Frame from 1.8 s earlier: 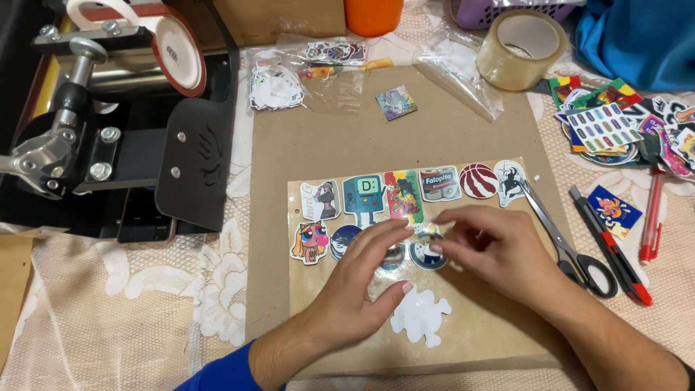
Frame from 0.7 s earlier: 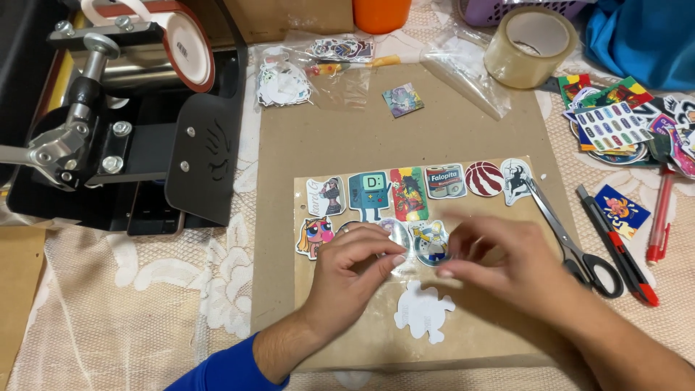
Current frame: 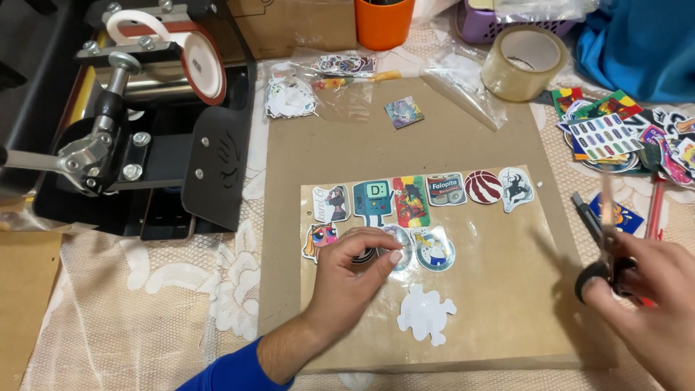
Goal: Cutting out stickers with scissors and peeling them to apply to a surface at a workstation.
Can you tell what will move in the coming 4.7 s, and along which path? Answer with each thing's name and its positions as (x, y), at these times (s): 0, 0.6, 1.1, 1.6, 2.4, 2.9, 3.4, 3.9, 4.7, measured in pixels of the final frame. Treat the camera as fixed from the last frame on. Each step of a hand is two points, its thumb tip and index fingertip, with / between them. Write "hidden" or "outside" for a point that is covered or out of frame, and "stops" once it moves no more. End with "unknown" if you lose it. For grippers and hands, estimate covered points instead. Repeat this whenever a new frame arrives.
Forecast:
black-handled scissors: (606, 248) (444, 315) (447, 310) (437, 271) (552, 247) (539, 246) stops
straw-hat skull sticker: (426, 314) (426, 314) (426, 314) (426, 314) (426, 314) (426, 314) (426, 314) (420, 309) (485, 251)
small strip of clear tape: (406, 250) (420, 283) (422, 280) (414, 263) (429, 280) (432, 274) hidden hidden (377, 254)
left hand: (399, 254)/(400, 247) (411, 284)/(415, 280) (411, 281)/(414, 275) (412, 296)/(412, 275) (399, 309)/(422, 282) (407, 336)/(424, 281) (402, 347)/(405, 294) (400, 350)/(397, 299) (371, 259)/(372, 247)
right hand: (594, 281)/(612, 233) (413, 354)/(432, 327) (420, 338)/(441, 326) (436, 303)/(442, 278) (564, 288)/(564, 262) (465, 286)/(467, 283) (447, 346)/(444, 307) (447, 352)/(425, 300) (491, 275)/(484, 252)

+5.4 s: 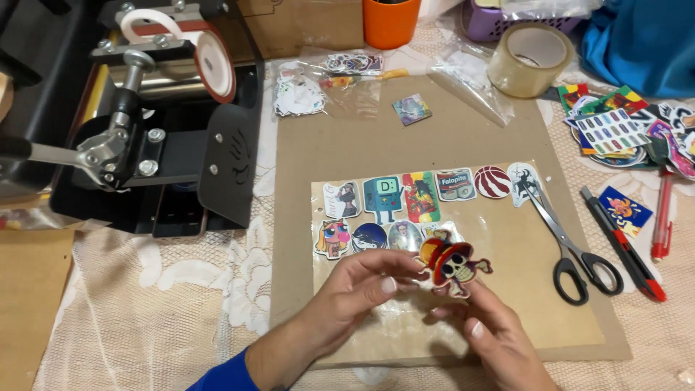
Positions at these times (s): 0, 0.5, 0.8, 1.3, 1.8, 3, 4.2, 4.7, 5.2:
black-handled scissors: (563, 241) (563, 241) (563, 241) (563, 241) (563, 241) (563, 241) (578, 245) (618, 247) (488, 216)
straw-hat skull sticker: (451, 267) (457, 279) (488, 215) (478, 220) stops
small strip of clear tape: hidden hidden hidden hidden hidden (414, 273) (411, 269) (403, 263) (300, 285)
left hand: (397, 286)/(416, 269) (406, 300)/(431, 275) (399, 293)/(417, 279) (390, 283)/(413, 271) (393, 283)/(413, 269) (405, 276)/(411, 270) (403, 274)/(410, 267) (390, 264)/(405, 257) (296, 294)/(293, 284)
right hand: (472, 322)/(441, 277) (479, 280)/(476, 244) (502, 210)/(510, 190) (491, 216)/(501, 192) (490, 217)/(507, 194) (416, 293)/(415, 268) (578, 285)/(591, 248) (608, 282)/(626, 238) (495, 248)/(499, 215)

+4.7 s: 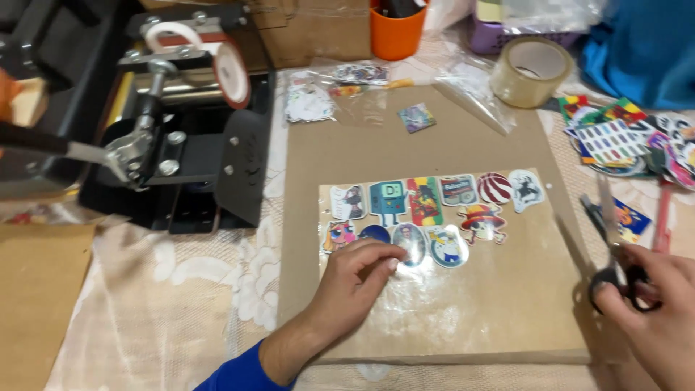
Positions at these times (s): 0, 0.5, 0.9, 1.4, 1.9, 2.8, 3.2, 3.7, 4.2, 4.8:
black-handled scissors: (614, 252) (485, 218) (488, 203) (487, 204) (485, 203) (172, 255) (142, 255) (137, 251) (417, 194) (458, 202)
small strip of clear tape: (404, 262) (308, 279) (227, 213) (211, 187) (209, 186) (214, 179) stops
left hand: (392, 262)/(406, 256) (301, 289)/(299, 279) (216, 219)/(216, 219) (194, 193)/(200, 192) (202, 200)/(200, 187) (194, 209)/(199, 183) (199, 216)/(198, 187) (194, 222)/(169, 189) (76, 244)/(71, 229) (98, 238)/(94, 238)
right hand: (606, 287)/(623, 244) (494, 250)/(498, 218) (490, 236)/(494, 203) (489, 236)/(496, 209) (488, 237)/(498, 207) (256, 274)/(249, 233) (246, 264)/(239, 232) (247, 256)/(238, 225) (452, 217)/(423, 195) (486, 233)/(454, 200)

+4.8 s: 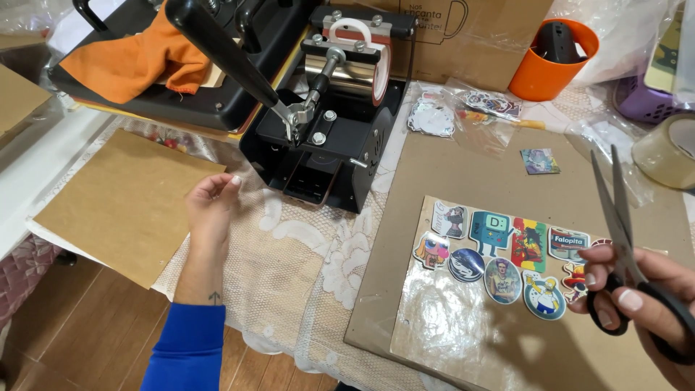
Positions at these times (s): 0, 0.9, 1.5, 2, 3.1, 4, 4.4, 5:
black-handled scissors: (624, 255) (588, 341) (604, 334) (587, 321) (615, 328) (595, 318) (568, 320) (571, 328)
left hand: (239, 179)/(236, 178) (566, 283)/(550, 284) (592, 273)/(571, 276) (565, 277)/(558, 274) (496, 272)/(490, 263) (260, 165)/(206, 145) (535, 265)/(528, 252) (557, 273)/(553, 274)
right hand: (625, 296)/(587, 253) outside/(576, 367) (602, 387)/(589, 359) (564, 356)/(586, 333) (576, 343)/(605, 322) (589, 350)/(588, 322) (579, 335)/(590, 323) (578, 344)/(586, 329)

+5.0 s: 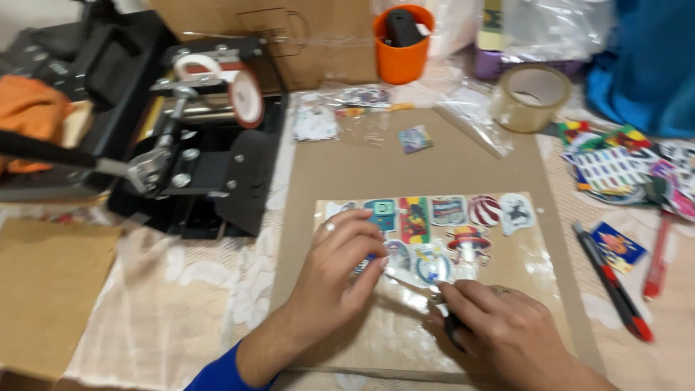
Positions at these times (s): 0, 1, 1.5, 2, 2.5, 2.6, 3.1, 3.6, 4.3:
black-handled scissors: (433, 295) (502, 337) stops
crowned number 22 sticker: hidden outside outside (675, 149) outside outside (526, 214) (487, 229) (488, 229)
left hand: (382, 255)/(383, 257) (379, 271)/(377, 269) (378, 277)/(376, 268) (385, 266)/(383, 257) (391, 261)/(391, 256) (394, 260)/(392, 251) (450, 242)/(421, 167) (467, 239)/(444, 165) (466, 237)/(464, 218)
right hand: (436, 310)/(440, 294) (590, 299)/(579, 275) (694, 153)/outside (676, 150)/(684, 144) outside outside (589, 287)/(547, 248) (551, 294)/(521, 258) (502, 318)/(511, 255)

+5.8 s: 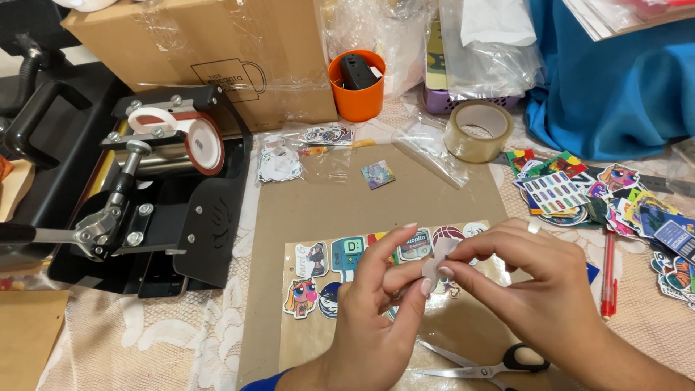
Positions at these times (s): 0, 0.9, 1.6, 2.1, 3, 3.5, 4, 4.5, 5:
black-handled scissors: (483, 371) (483, 371) (483, 371) (483, 371) (502, 380) outside outside outside (434, 368)
crowned number 22 sticker: (440, 264) (393, 328) (387, 336) stops
small strip of clear tape: (175, 251) (175, 251) (177, 251) (175, 251) (320, 339) (397, 382) (392, 378) (389, 378) (382, 359)
left hand: (426, 284)/(410, 231) (352, 305)/(353, 280) (160, 253)/(164, 243) (160, 257)/(164, 252) (314, 345)/(321, 333) (386, 379)/(394, 378) (392, 376)/(398, 375) (388, 375)/(395, 374) (373, 362)/(383, 350)
right hand: (443, 269)/(453, 263) (402, 313)/(410, 321) (498, 377)/(469, 353) (508, 370)/(487, 345) outside/(522, 365) outside outside outside outside/(439, 385)

